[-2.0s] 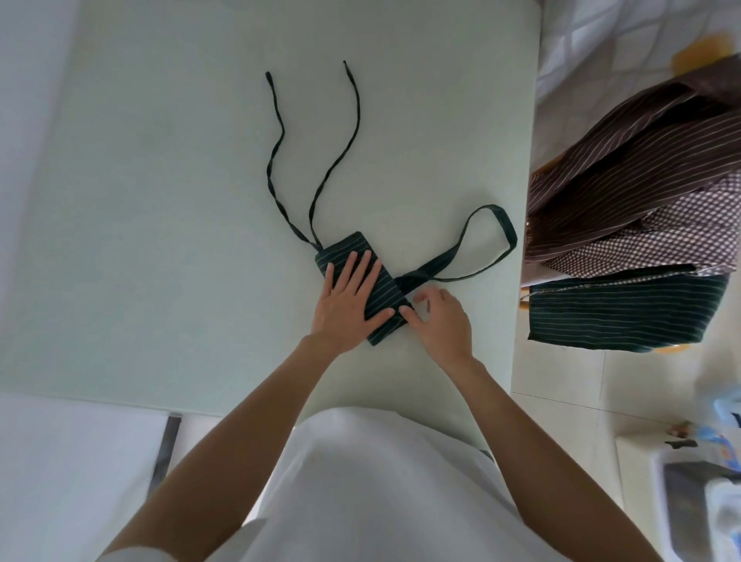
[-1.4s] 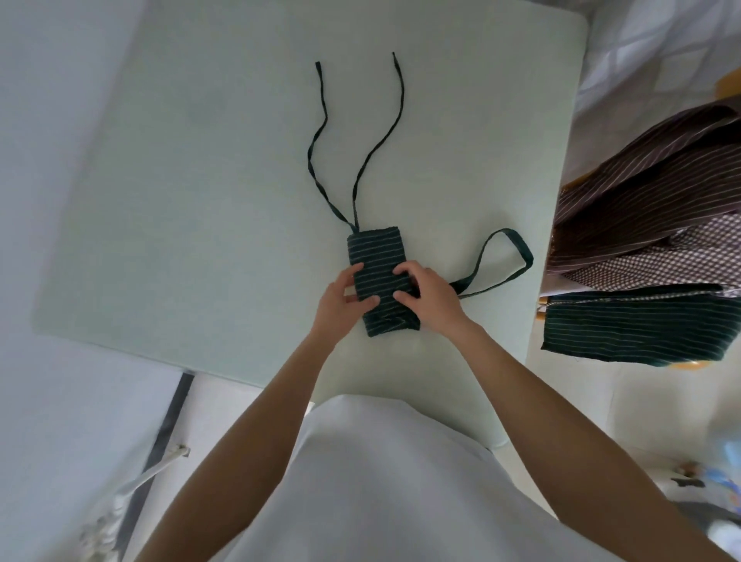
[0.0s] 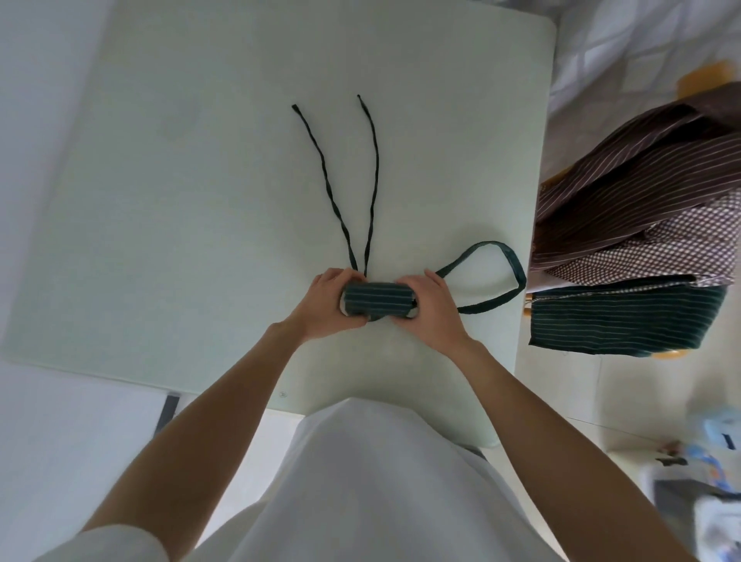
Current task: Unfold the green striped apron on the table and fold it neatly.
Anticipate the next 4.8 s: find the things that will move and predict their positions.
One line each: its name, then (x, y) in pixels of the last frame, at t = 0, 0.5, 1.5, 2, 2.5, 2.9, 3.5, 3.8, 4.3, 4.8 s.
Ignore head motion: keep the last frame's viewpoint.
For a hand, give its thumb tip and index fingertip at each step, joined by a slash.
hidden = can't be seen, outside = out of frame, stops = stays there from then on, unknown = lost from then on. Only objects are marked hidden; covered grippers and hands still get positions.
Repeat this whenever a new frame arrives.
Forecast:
green striped apron: (379, 300) (483, 251) (490, 297) (474, 401) (388, 356) (363, 285) (367, 264) (380, 262) (389, 280) (384, 311)
left hand: (370, 315)/(367, 284) (410, 311)/(416, 308) (453, 356)/(462, 339) (422, 373)/(413, 371) (368, 362)/(366, 362) (350, 306)/(346, 301) (341, 322)/(340, 317) (378, 327)/(363, 322) (326, 320)/(326, 320) (353, 320)/(355, 306)
right hand: (388, 315)/(392, 290) (489, 262)/(486, 259) (532, 333)/(499, 296) (515, 413)/(490, 385) (392, 361)/(397, 341) (370, 293)/(385, 280) (374, 288)/(372, 290) (381, 290)/(380, 300) (353, 297)/(347, 295) (367, 305)/(358, 313)

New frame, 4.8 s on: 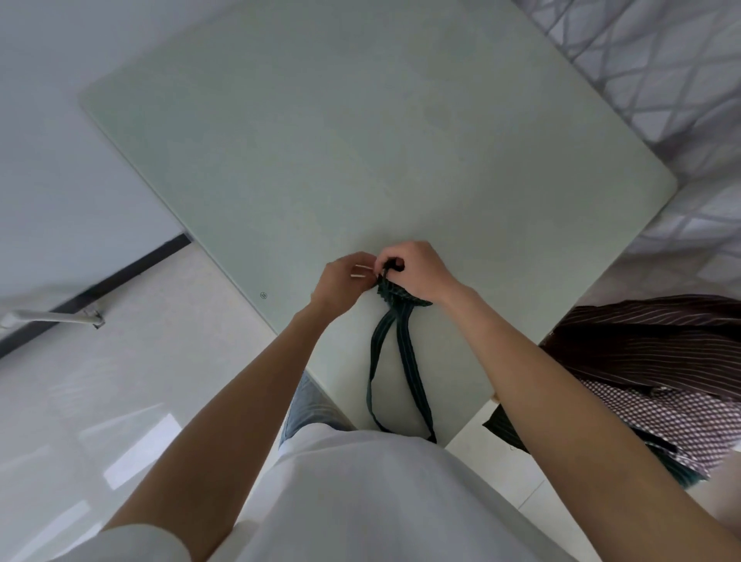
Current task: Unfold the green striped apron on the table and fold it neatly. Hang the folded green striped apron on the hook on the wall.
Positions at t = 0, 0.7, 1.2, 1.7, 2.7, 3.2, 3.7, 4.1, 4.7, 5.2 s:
green striped apron: (399, 287) (401, 284) (399, 277) (395, 279) (408, 295) (370, 317) outside hidden hidden hidden
left hand: (369, 276)/(379, 267) (374, 284)/(376, 276) (359, 266)/(360, 262) (346, 272)/(351, 269) (337, 430)/(337, 402) (271, 233)/(269, 213) unknown
right hand: (390, 272)/(378, 272) (395, 273)/(387, 275) (388, 276)/(383, 278) (403, 284)/(404, 283) (448, 377)/(432, 373) (371, 247)/(388, 263) unknown

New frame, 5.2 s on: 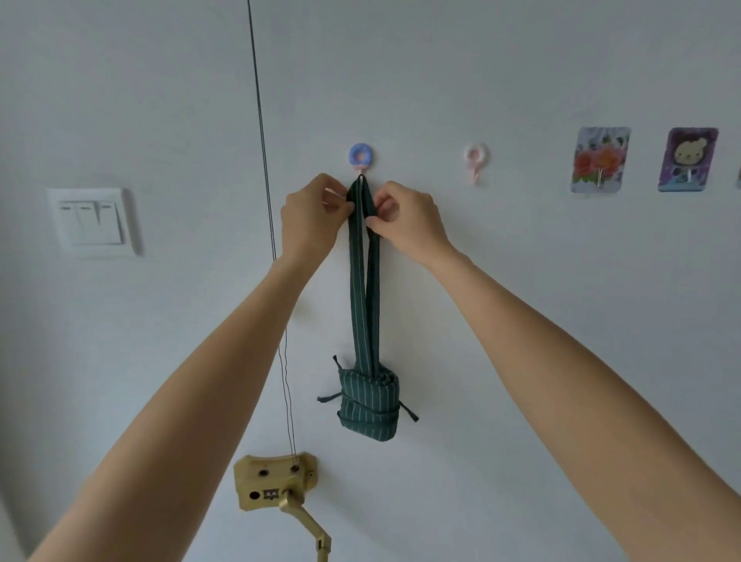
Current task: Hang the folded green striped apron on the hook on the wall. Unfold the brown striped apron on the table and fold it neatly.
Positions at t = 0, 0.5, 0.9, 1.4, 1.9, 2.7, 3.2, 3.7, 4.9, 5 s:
left hand: (347, 203)/(342, 195) (376, 380)/(366, 376) (365, 393)/(347, 373) (367, 389)/(354, 375) (360, 397)/(353, 370) outside unknown
right hand: (369, 221)/(374, 212) (381, 421)/(388, 400) (380, 406)/(393, 387) (367, 416)/(370, 415) (375, 417)/(379, 398) unknown

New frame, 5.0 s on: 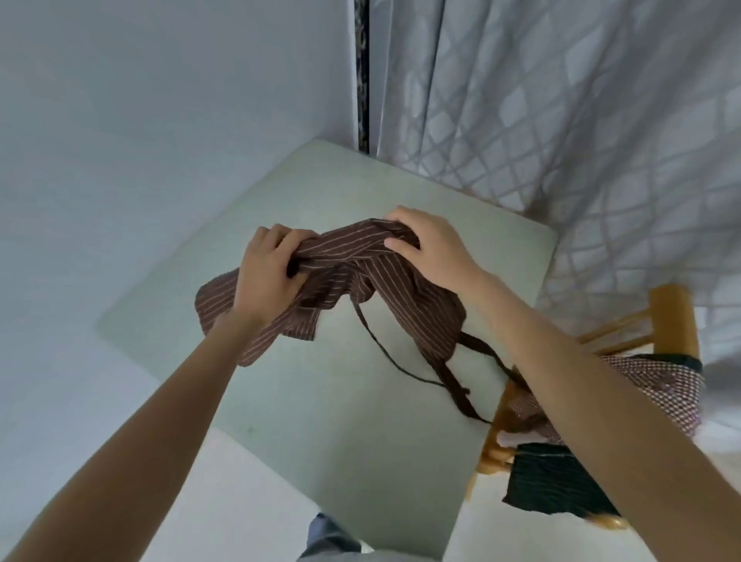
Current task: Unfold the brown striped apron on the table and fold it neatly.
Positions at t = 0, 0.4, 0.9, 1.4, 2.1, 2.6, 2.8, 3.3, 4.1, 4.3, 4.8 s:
brown striped apron: (347, 267) (311, 341) (316, 361) (323, 348) (311, 322) (315, 252) (321, 281) (334, 291) (336, 268) (336, 268) (332, 263)
left hand: (303, 268)/(309, 236) (286, 357)/(294, 329) (334, 330)/(349, 303) (313, 287)/(309, 292) (220, 248)/(221, 244) (276, 166)/(269, 153) (294, 196)/(288, 180) (315, 212)/(314, 199) (368, 257)/(369, 242) (379, 316)/(381, 290) (334, 308)/(350, 304)
right hand: (385, 238)/(384, 230) (356, 370)/(349, 352) (352, 356)/(362, 337) (413, 289)/(402, 279) (398, 223)/(390, 221) (401, 163)/(398, 145) (386, 193)/(388, 177) (371, 222)/(387, 207) (440, 274)/(446, 271) (426, 335)/(436, 328) (454, 365)/(446, 357)

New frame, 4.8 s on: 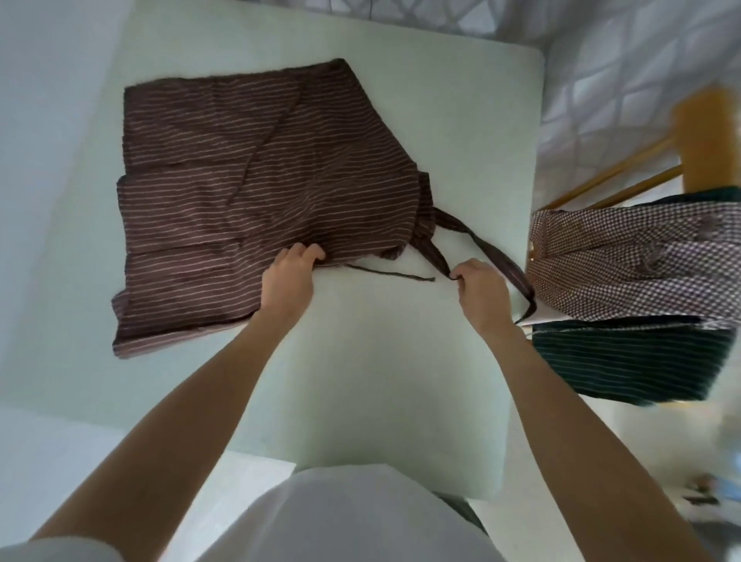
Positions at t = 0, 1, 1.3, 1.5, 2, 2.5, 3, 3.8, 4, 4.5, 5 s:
brown striped apron: (269, 197) (255, 205) (284, 211) (293, 215) (302, 207) (303, 208) (283, 213) (288, 200) (291, 193) (292, 197) (284, 248)
left hand: (301, 268)/(318, 254) (436, 288)/(430, 247) (447, 283)/(453, 285) (457, 288)/(461, 269) (431, 239)/(431, 218) (287, 341)/(284, 320) (275, 334)/(277, 320) (255, 285)/(254, 284) (264, 236)/(259, 219) (265, 330)/(269, 312) (255, 376)/(249, 376)
right hand: (466, 282)/(453, 275) (468, 242)/(468, 235) (563, 175)/(550, 167) (548, 221)/(533, 183) (489, 251)/(490, 203) (405, 308)/(407, 301) (387, 349)/(381, 354) (340, 338)/(341, 338) (340, 376)/(341, 377) (322, 352)/(323, 336) (332, 384)/(336, 374)

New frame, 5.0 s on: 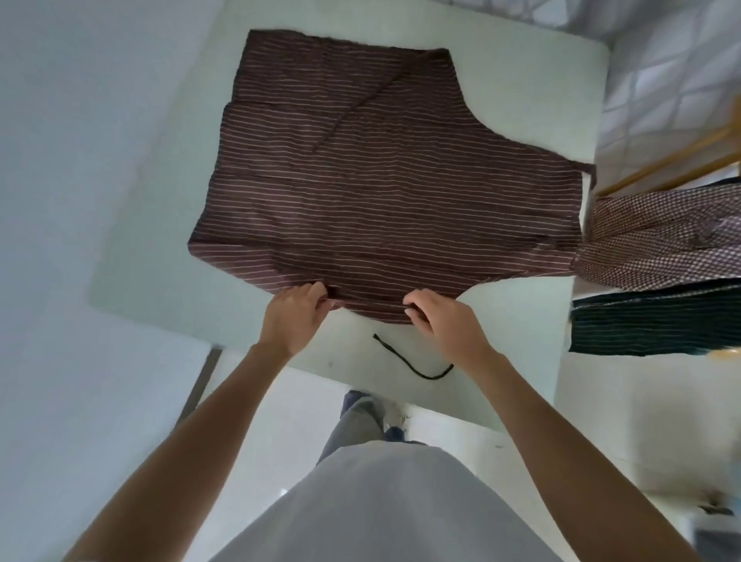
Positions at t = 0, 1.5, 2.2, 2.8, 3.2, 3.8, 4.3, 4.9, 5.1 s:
brown striped apron: (365, 191) (359, 220) (366, 196) (363, 220) (363, 220) (359, 224) (351, 247) (354, 196) (360, 195)
left hand: (330, 301)/(322, 303) (325, 171)/(311, 151) (309, 43)/(306, 29) (344, 203)/(348, 192) (353, 344)/(352, 328) (333, 371)/(338, 360) (225, 384)/(237, 380) (212, 116)/(213, 114) (224, 70)/(229, 76)
right hand: (410, 306)/(408, 303) (372, 121)/(362, 107) (442, 50)/(445, 55) (405, 189)/(401, 184) (394, 384)/(409, 371) (436, 367)/(434, 362) (442, 350)/(443, 350) (448, 73)/(456, 77) (440, 49)/(444, 54)

